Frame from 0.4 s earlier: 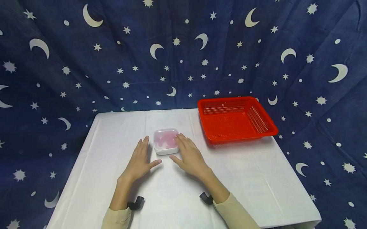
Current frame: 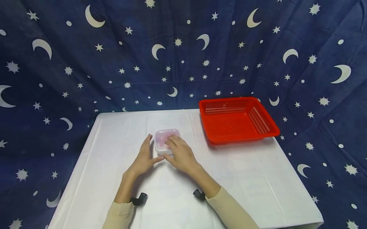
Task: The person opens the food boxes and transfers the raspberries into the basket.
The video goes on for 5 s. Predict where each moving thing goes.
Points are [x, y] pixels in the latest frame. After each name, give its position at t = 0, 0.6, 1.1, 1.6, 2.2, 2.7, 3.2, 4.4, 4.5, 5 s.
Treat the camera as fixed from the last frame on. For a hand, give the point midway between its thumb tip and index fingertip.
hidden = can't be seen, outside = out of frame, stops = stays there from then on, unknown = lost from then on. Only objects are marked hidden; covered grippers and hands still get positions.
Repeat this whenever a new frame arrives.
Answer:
right hand: [165, 150] [160, 151] [157, 150] [157, 150] [159, 151] [159, 152] [161, 151] [157, 148] stops

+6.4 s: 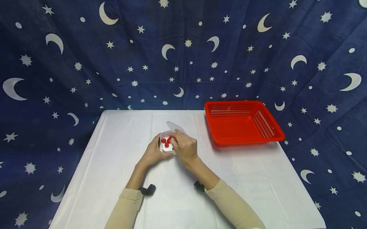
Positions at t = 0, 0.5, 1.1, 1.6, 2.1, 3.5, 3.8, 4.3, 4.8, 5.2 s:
translucent plastic lid: [178, 130] [188, 125] [192, 123] [188, 131] [187, 134] stops
white square food box: [173, 143] [173, 142] [167, 144] [163, 144] stops
left hand: [170, 145] [170, 145] [163, 146] [159, 146] stops
right hand: [174, 135] [193, 121] [198, 123] [199, 127] [197, 133] [195, 136] [186, 132] [171, 139] [169, 146] [169, 149]

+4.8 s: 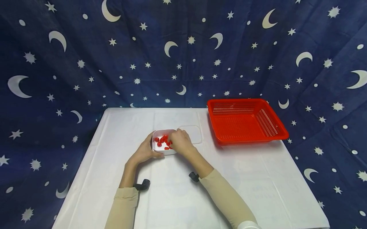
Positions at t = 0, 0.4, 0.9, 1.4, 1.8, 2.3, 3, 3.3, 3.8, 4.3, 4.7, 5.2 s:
red raspberry: hidden hidden hidden hidden hidden hidden [182, 128] [194, 124] [217, 123] [224, 128] [225, 133] hidden
right hand: [171, 144] [171, 147] [172, 147] [173, 146] [173, 147] [170, 142] [183, 127] [195, 123] [218, 120] [226, 124] [227, 130] [228, 134]

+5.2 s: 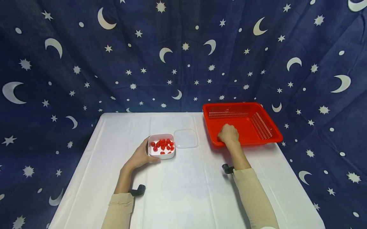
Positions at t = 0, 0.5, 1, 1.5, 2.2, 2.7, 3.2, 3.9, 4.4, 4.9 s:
right hand: [223, 137] [223, 137] [222, 138] [220, 136] [206, 120] [181, 133] [171, 144] stops

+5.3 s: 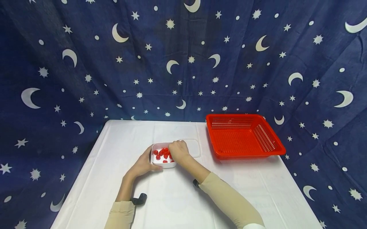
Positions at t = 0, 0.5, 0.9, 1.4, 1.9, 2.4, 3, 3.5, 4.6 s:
red raspberry: hidden hidden hidden hidden [176, 142] [201, 132] [225, 137] [225, 144] hidden
right hand: [174, 152] [174, 152] [174, 152] [175, 151] [178, 142] [203, 131] [226, 135] [227, 143] [227, 149]

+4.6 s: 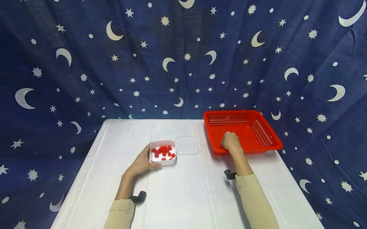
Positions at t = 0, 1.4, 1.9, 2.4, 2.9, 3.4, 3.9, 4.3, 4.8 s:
right hand: [224, 145] [225, 138] [217, 129] [205, 129] [191, 135] [177, 144] [169, 151] [166, 153] [165, 155]

